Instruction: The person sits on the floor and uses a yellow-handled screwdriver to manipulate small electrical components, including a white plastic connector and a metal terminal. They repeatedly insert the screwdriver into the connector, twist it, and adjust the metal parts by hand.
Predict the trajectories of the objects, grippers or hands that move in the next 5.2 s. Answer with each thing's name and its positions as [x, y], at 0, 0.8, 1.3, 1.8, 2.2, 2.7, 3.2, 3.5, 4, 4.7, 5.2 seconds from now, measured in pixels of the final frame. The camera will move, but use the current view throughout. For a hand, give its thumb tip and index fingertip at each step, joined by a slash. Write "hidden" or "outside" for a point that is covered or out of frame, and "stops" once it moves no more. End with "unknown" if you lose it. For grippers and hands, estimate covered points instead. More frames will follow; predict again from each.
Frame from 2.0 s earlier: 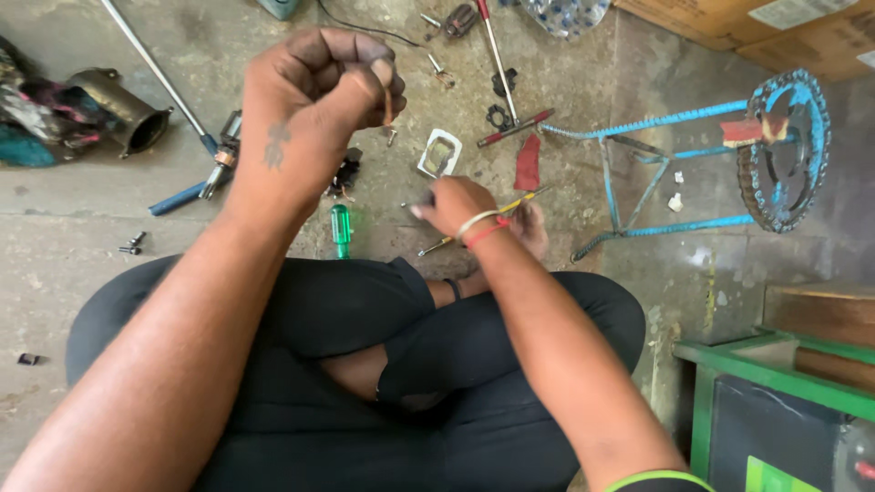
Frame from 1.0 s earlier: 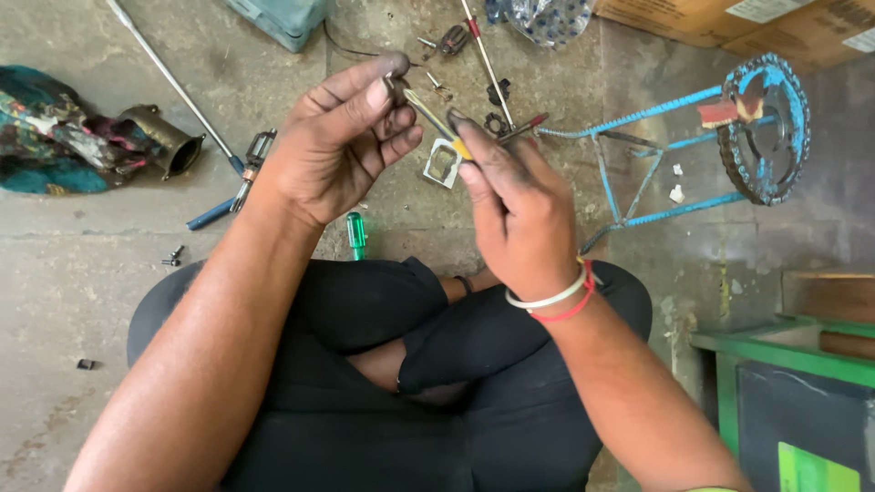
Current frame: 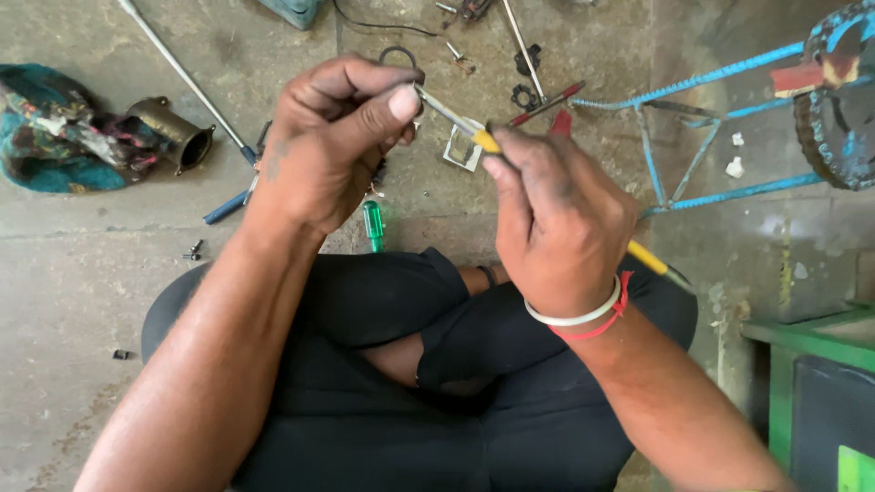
yellow-handled screwdriver: [555, 190] [568, 206] [580, 212] [587, 256] [599, 293] [643, 287] [684, 257] [681, 232] [680, 212] [676, 219] [676, 236]
carbon brush with copper lead and metal terminal: [416, 104] [448, 133] [464, 152] [456, 139] [471, 165] [491, 201] [521, 207] [531, 212] [530, 232] [524, 251] [526, 268]
left hand: [401, 101]/[402, 83] [443, 142]/[443, 124] [463, 163]/[463, 145] [461, 156]/[457, 131] [472, 183]/[465, 151] [488, 225]/[503, 186] [510, 221]/[535, 191] [523, 222]/[541, 195] [519, 243]/[536, 223] [500, 251]/[528, 244] [510, 263]/[535, 250]
right hand: [493, 157]/[501, 132] [513, 193]/[509, 189] [510, 189]/[507, 190] [533, 188]/[502, 225] [583, 266]/[561, 225] [566, 249]/[559, 193] [586, 239]/[621, 216] [589, 239]/[620, 219] [597, 257]/[605, 229] [591, 263]/[601, 238] [591, 280]/[601, 252]

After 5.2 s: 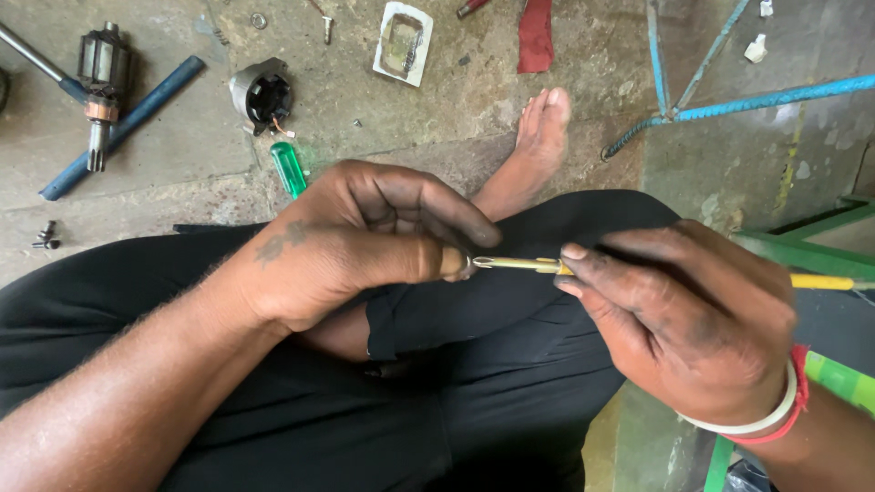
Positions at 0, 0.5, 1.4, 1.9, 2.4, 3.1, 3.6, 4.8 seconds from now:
yellow-handled screwdriver: [700, 276] [707, 282] [694, 269] [704, 278] [687, 237] [560, 128] [509, 154] [509, 154]
carbon brush with copper lead and metal terminal: [469, 262] [478, 263] [477, 263] [480, 272] [480, 284] [385, 118] [424, 179] [311, 39]
left hand: [445, 259]/[481, 234] [456, 263]/[488, 246] [465, 273]/[483, 230] [466, 286]/[482, 236] [471, 290]/[486, 241] [361, 122]/[371, 94] [398, 190]/[429, 155] [293, 28]/outside
right hand: [558, 278]/[572, 250] [576, 275]/[581, 260] [572, 284]/[577, 252] [568, 299]/[569, 269] [545, 282]/[537, 256] [431, 140]/[436, 123] [404, 134]/[385, 125] [395, 37]/[386, 14]

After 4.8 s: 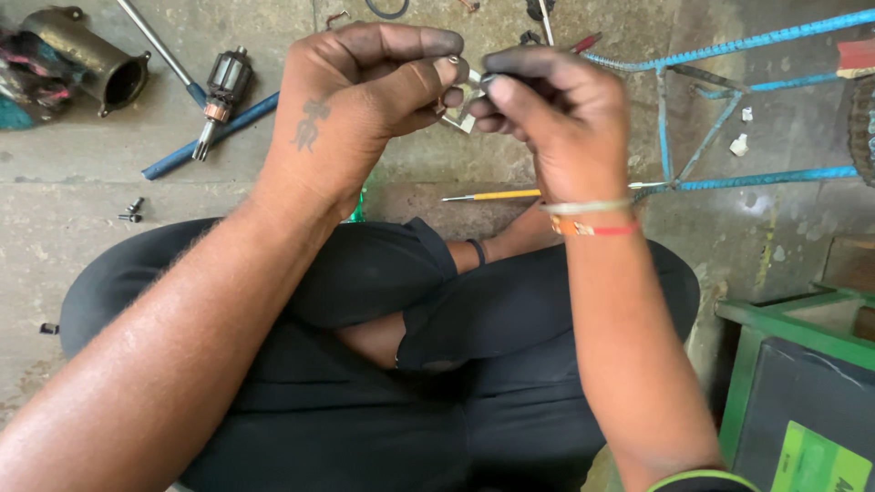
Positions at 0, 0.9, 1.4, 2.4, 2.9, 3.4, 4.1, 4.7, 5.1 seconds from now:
carbon brush with copper lead and metal terminal: [448, 79] [480, 86] [487, 97] [473, 112] [469, 118] [480, 113] [489, 109] [484, 123] [473, 77]
small metal terminal bolt: [485, 82] [493, 86] [493, 94] [499, 104] [511, 108] [527, 99] [533, 95] [538, 102] [559, 53]
left hand: [442, 71]/[449, 47] [472, 91]/[478, 67] [469, 97]/[479, 85] [472, 124]/[467, 105] [481, 138]/[467, 114] [490, 125]/[481, 49] [489, 104]/[498, 27] [486, 113]/[480, 50] [480, 86]/[480, 49]
right hand: [494, 89]/[490, 72] [501, 84]/[511, 75] [501, 97]/[515, 87] [512, 97]/[521, 102] [509, 100]/[527, 93] [527, 96]/[544, 88] [534, 90]/[555, 103] [548, 65]/[539, 125] [567, 62]/[569, 78]

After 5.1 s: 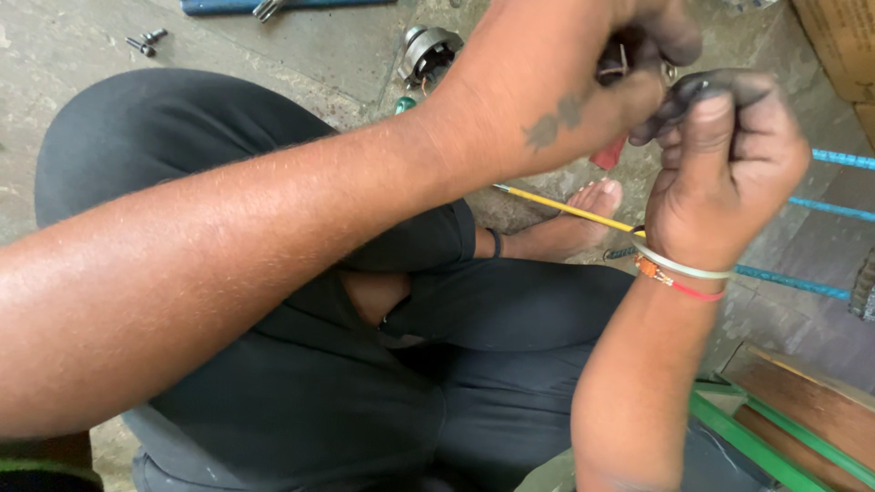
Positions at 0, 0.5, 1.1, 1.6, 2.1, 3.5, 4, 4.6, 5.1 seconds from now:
carbon brush with copper lead and metal terminal: [649, 67] [668, 75] [619, 120] [672, 114] [705, 102] [679, 141] [653, 162] [690, 132] [701, 85]
small metal terminal bolt: [703, 85] [683, 79] [676, 104] [684, 111] [694, 101] [691, 118] [670, 130] [691, 108] [689, 85]
left hand: [647, 79]/[682, 41] [640, 87]/[683, 55] [662, 84]/[654, 95] [658, 116]/[655, 104] [656, 115]/[659, 114] [680, 102]/[692, 106] [681, 110]/[668, 128] [681, 110]/[686, 105] [675, 94]/[671, 88]
right hand: [713, 97]/[692, 113] [673, 93]/[685, 111] [659, 88]/[697, 93] [685, 108]/[700, 98] [698, 115]/[704, 112] [691, 115]/[717, 116] [679, 129]/[698, 135] [699, 124]/[697, 120] [703, 105]/[674, 105]

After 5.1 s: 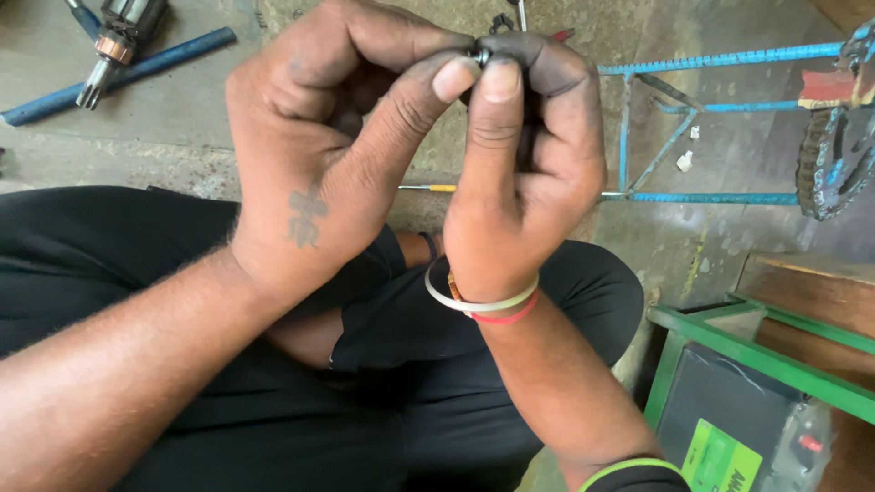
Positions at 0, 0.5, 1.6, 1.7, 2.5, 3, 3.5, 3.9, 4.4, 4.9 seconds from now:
carbon brush with copper lead and metal terminal: [477, 60] [498, 104] [509, 150] [501, 142] [516, 128] [506, 129] [512, 95] [501, 171] [504, 96] [505, 96]
small metal terminal bolt: [484, 57] [505, 104] [518, 151] [513, 140] [526, 127] [513, 120] [511, 107] [504, 139] [509, 97] [512, 97]
left hand: [454, 79]/[448, 73] [461, 110]/[465, 78] [466, 171]/[467, 136] [469, 149]/[466, 119] [483, 139]/[492, 129] [472, 131]/[463, 97] [449, 135]/[469, 76] [465, 126]/[475, 125] [469, 105]/[486, 85] [474, 111]/[485, 82]
right hand: [501, 76]/[484, 82] [537, 101]/[521, 93] [540, 136]/[519, 121] [540, 126]/[526, 114] [536, 118]/[559, 105] [535, 116]/[532, 103] [527, 107]/[511, 95] [518, 134]/[537, 111] [508, 109]/[531, 72] [512, 104]/[539, 76]

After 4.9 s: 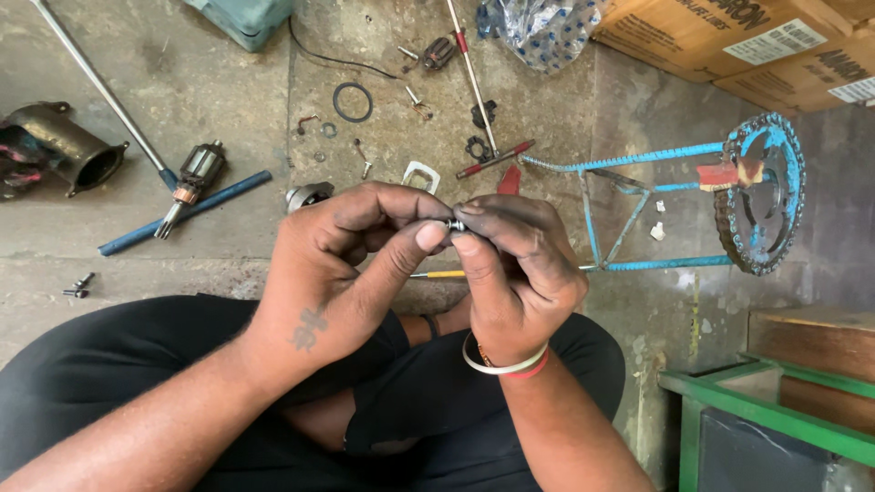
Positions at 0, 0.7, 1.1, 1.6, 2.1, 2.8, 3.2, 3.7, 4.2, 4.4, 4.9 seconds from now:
carbon brush with copper lead and metal terminal: [451, 227] [444, 236] [444, 237] [446, 247] [451, 256] [447, 266] [451, 269] [459, 273] [458, 232] [450, 225] [450, 215]
small metal terminal bolt: [458, 225] [450, 220] [453, 217] [460, 227] [468, 230] [469, 240] [472, 236] [472, 236] [471, 225] [465, 221] [463, 214]
left hand: [432, 238]/[438, 219] [426, 230]/[435, 218] [428, 231]/[438, 209] [428, 240]/[438, 214] [422, 250]/[435, 225] [431, 261]/[435, 226] [428, 253]/[439, 222] [431, 252]/[444, 227] [430, 252]/[445, 215] [441, 248]/[447, 213] [433, 233]/[446, 203]
right hand: [460, 229]/[472, 212] [452, 232]/[472, 216] [454, 229]/[468, 220] [466, 232]/[465, 229] [475, 233]/[464, 230] [479, 247]/[470, 232] [486, 238]/[466, 229] [481, 235]/[462, 235] [483, 225]/[465, 232] [475, 225]/[464, 232] [463, 219]/[457, 219]

